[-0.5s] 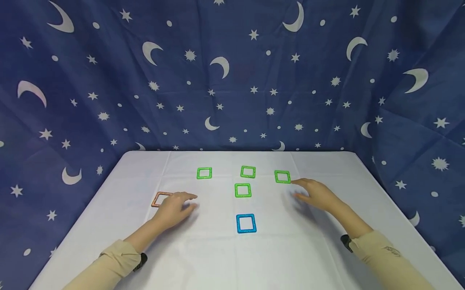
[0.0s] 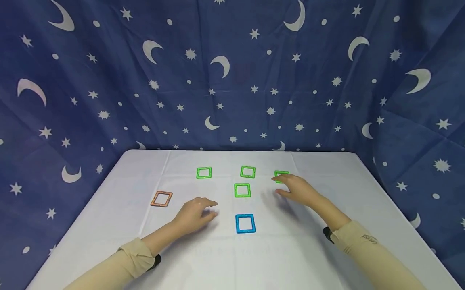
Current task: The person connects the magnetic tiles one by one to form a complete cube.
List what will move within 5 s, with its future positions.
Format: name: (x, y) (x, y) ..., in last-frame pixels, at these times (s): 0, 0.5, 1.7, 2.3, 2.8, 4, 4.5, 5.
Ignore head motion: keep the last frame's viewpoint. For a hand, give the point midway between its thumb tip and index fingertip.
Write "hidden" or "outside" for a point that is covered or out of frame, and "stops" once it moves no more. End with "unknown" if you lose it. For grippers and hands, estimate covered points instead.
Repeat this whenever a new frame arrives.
left hand: (217, 209) (231, 211) (241, 225) stops
right hand: (273, 186) (258, 185) (245, 188) (242, 190) (241, 189) (241, 192) (242, 189) (245, 186)

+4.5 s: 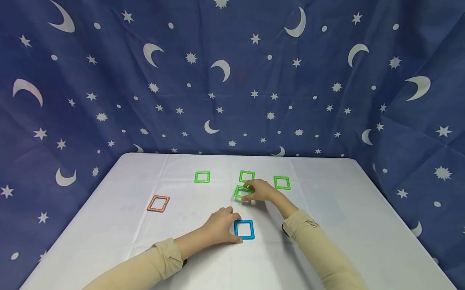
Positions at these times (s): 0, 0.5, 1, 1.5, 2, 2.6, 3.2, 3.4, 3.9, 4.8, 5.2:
green square magnetic tile: (243, 193) (246, 189) (247, 191) (250, 197) (255, 207) (254, 219) (255, 223) stops
left hand: (240, 231) (241, 231) (240, 231) (240, 231) (241, 231) (241, 231) (241, 231) (241, 231) (240, 231) (234, 213) (226, 197)
right hand: (241, 193) (244, 191) (245, 192) (249, 199) (252, 207) (252, 222) stops

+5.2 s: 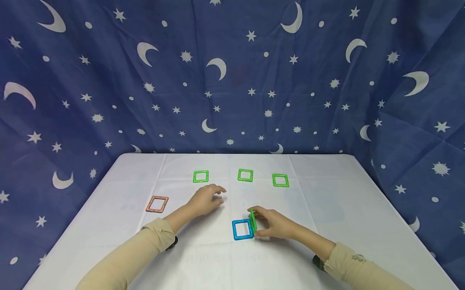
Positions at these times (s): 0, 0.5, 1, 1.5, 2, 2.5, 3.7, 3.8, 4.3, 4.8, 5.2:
green square magnetic tile: (201, 176) (201, 176) (201, 176) (204, 175) (204, 176) (205, 176) (202, 175) (202, 175) (206, 179) (216, 188) (225, 198)
left hand: (224, 196) (217, 180) (214, 172) (210, 174) (207, 178) (208, 176) (205, 174) (204, 175) (207, 175) (217, 184) (227, 194)

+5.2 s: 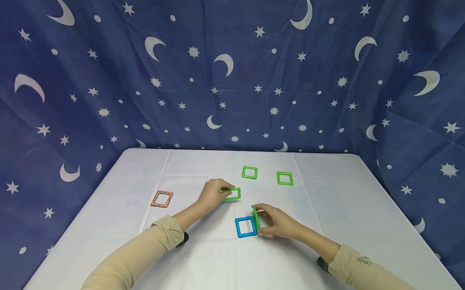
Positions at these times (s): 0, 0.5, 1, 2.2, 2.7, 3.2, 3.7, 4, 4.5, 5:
green square magnetic tile: (256, 219) (256, 219) (255, 219) (256, 217) (254, 213) (247, 213) (244, 213) (241, 212) stops
green square magnetic tile: (231, 195) (240, 205) (244, 209) (244, 211) (240, 214) (235, 219) stops
left hand: (232, 191) (242, 200) (245, 206) (240, 213) (238, 219) (236, 218) (236, 221) stops
right hand: (253, 219) (254, 217) (254, 217) (252, 216) (251, 213) (246, 213) (244, 213) (245, 211) (248, 202) (248, 193)

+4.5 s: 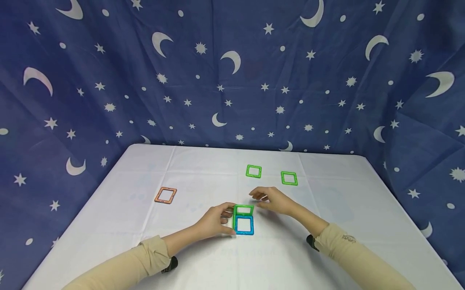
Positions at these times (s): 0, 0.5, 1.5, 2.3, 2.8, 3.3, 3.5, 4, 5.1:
green square magnetic tile: (254, 171) (254, 171) (254, 171) (253, 172) (254, 172) (255, 170) (255, 170) (256, 174) (257, 187)
right hand: (252, 201) (252, 192) (253, 171) (252, 172) (253, 172) (254, 171) (255, 170) (254, 174) (254, 189)

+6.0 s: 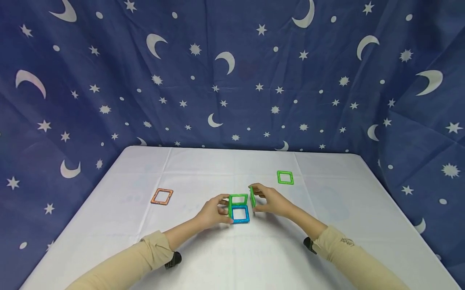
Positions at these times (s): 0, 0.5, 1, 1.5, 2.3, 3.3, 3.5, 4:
green square magnetic tile: (239, 199) (239, 196) (239, 198) (239, 198) (236, 199) (233, 211) stops
green square magnetic tile: (230, 208) (231, 204) (231, 205) (231, 206) (233, 211) (242, 220) stops
green square magnetic tile: (253, 198) (251, 203) (250, 204) (250, 205) (249, 200) (241, 201) stops
right hand: (250, 198) (247, 203) (246, 206) (247, 206) (247, 199) (243, 203) (245, 204) (245, 207)

